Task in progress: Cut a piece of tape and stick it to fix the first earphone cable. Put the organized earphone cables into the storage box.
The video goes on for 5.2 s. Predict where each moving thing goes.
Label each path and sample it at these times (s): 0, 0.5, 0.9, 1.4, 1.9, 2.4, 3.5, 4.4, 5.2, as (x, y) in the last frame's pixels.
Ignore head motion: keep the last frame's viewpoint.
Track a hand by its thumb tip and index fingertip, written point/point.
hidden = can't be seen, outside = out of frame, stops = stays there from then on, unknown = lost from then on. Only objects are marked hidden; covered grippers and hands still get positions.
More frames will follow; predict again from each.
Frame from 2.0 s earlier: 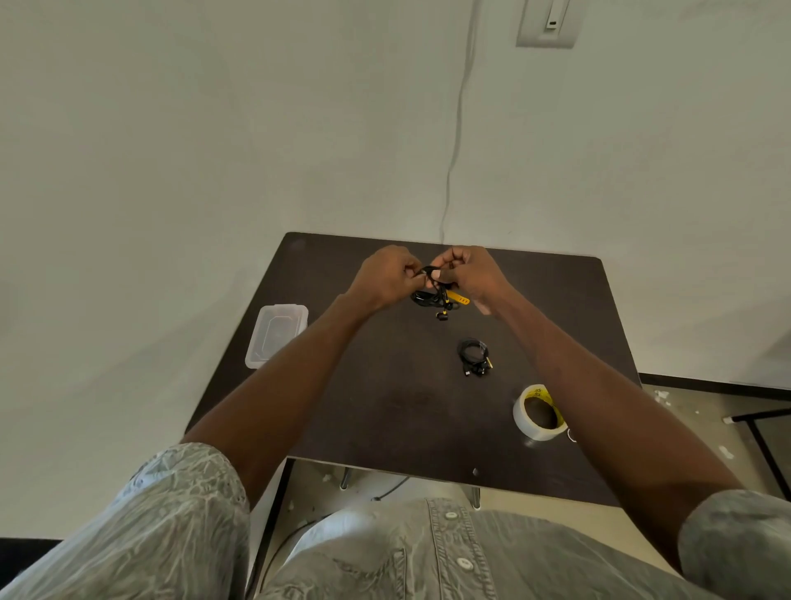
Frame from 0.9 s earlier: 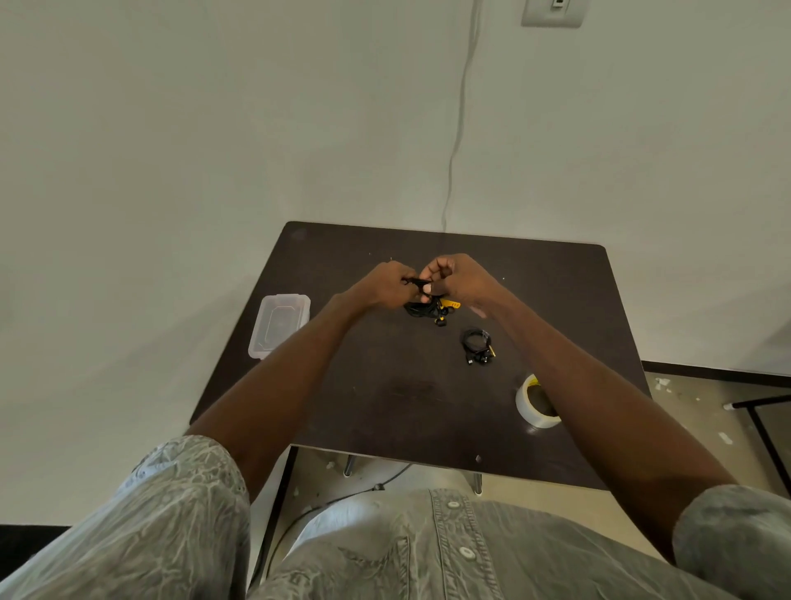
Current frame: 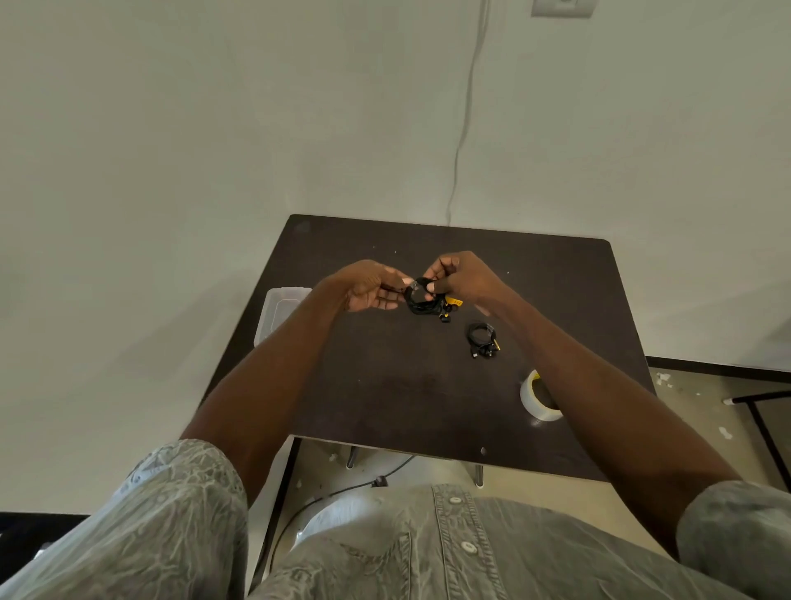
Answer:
black earphone coil with yellow tag: (428, 298) (428, 300) (432, 300) (429, 319) (424, 349) stops
clear storage box with orange latches: (281, 315) (281, 315) (281, 315) (281, 315) (281, 315) (281, 315) (342, 310) (426, 301) (428, 302)
clear plastic lid: (281, 313) (281, 313) (281, 313) (281, 313) (281, 313) (281, 313) (343, 307) (426, 299) (428, 298)
left hand: (407, 287)/(411, 287) (411, 284)/(407, 274) (418, 283)/(413, 273) (420, 300)/(419, 304) (412, 345)/(408, 341) (384, 338)/(375, 331) (316, 303)/(323, 295) (401, 295)/(395, 294) (425, 320)/(429, 271)
right hand: (434, 292)/(428, 287) (434, 292)/(432, 288) (434, 292)/(432, 287) (435, 307)/(439, 299) (446, 345)/(441, 337) (446, 347)/(436, 342) (385, 304)/(381, 311) (460, 300)/(460, 298) (461, 299)/(458, 299)

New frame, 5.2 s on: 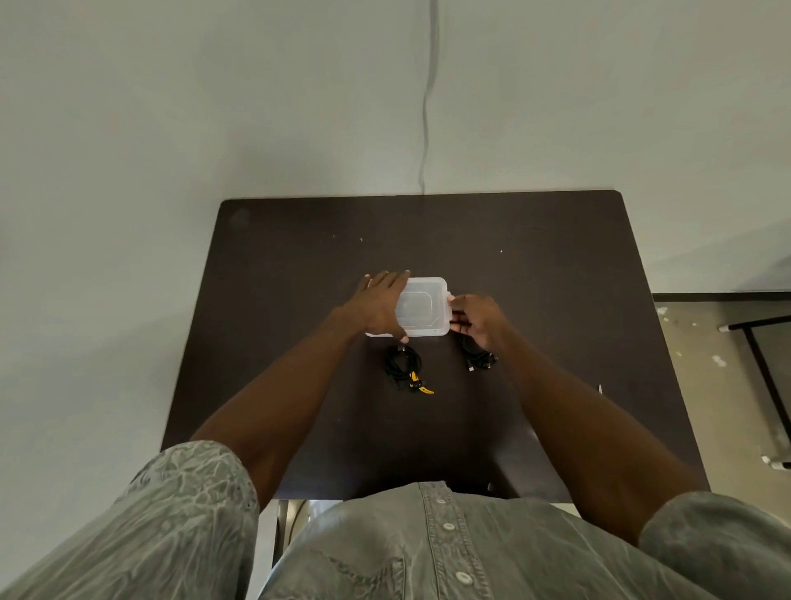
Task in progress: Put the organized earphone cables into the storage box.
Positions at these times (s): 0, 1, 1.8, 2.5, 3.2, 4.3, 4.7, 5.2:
black earphone coil with yellow tag: (404, 366) (404, 366) (406, 366) (384, 293) (391, 313) stops
black earphone coil: (475, 351) hidden (476, 348) (432, 288) (415, 312) stops
clear plastic lid: (408, 306) (313, 319) (310, 328) (310, 328) (310, 328) (356, 276) (407, 286) (405, 302)
left hand: (408, 340)/(405, 271) (338, 324)/(289, 324) (393, 365)/(389, 366) (374, 292)/(367, 291) (378, 301)/(369, 289) (358, 322)/(331, 275) (374, 287)/(355, 272) (368, 303)/(367, 300)
right hand: (448, 304)/(445, 304) (475, 316)/(469, 319) (494, 348)/(498, 342) (454, 293)/(451, 287) (440, 305)/(440, 302) (412, 273)/(406, 291) (449, 288)/(439, 291) (445, 294)/(444, 306)

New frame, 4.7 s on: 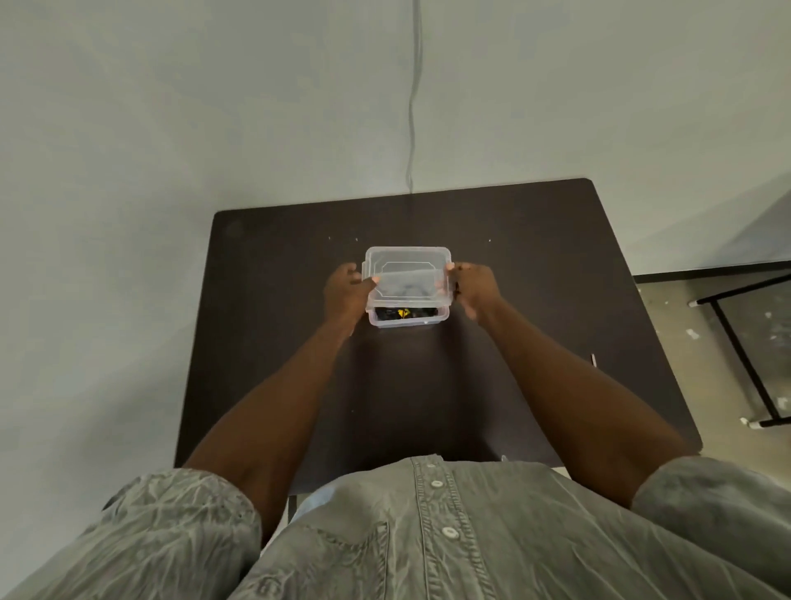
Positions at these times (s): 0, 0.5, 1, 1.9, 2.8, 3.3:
black earphone coil with yellow tag: (394, 309) (394, 309) (394, 309) (394, 309) (246, 354) hidden
black earphone coil: (423, 307) (423, 307) (423, 307) (423, 307) (241, 335) (226, 340)
clear storage box with orange latches: (409, 302) (409, 302) (409, 302) (408, 302) (235, 346) (218, 351)
clear plastic lid: (408, 276) (406, 293) (409, 298) (408, 299) (233, 344) (218, 347)
left hand: (378, 277)/(358, 266) (372, 295)/(370, 292) (374, 298)/(364, 294) (365, 297)/(365, 304) (228, 376)/(223, 379) (221, 368)/(184, 373)
right hand: (448, 274)/(439, 277) (444, 280)/(444, 292) (445, 288)/(448, 291) (448, 288)/(452, 290) (277, 366)/(261, 337) (308, 355)/(303, 334)

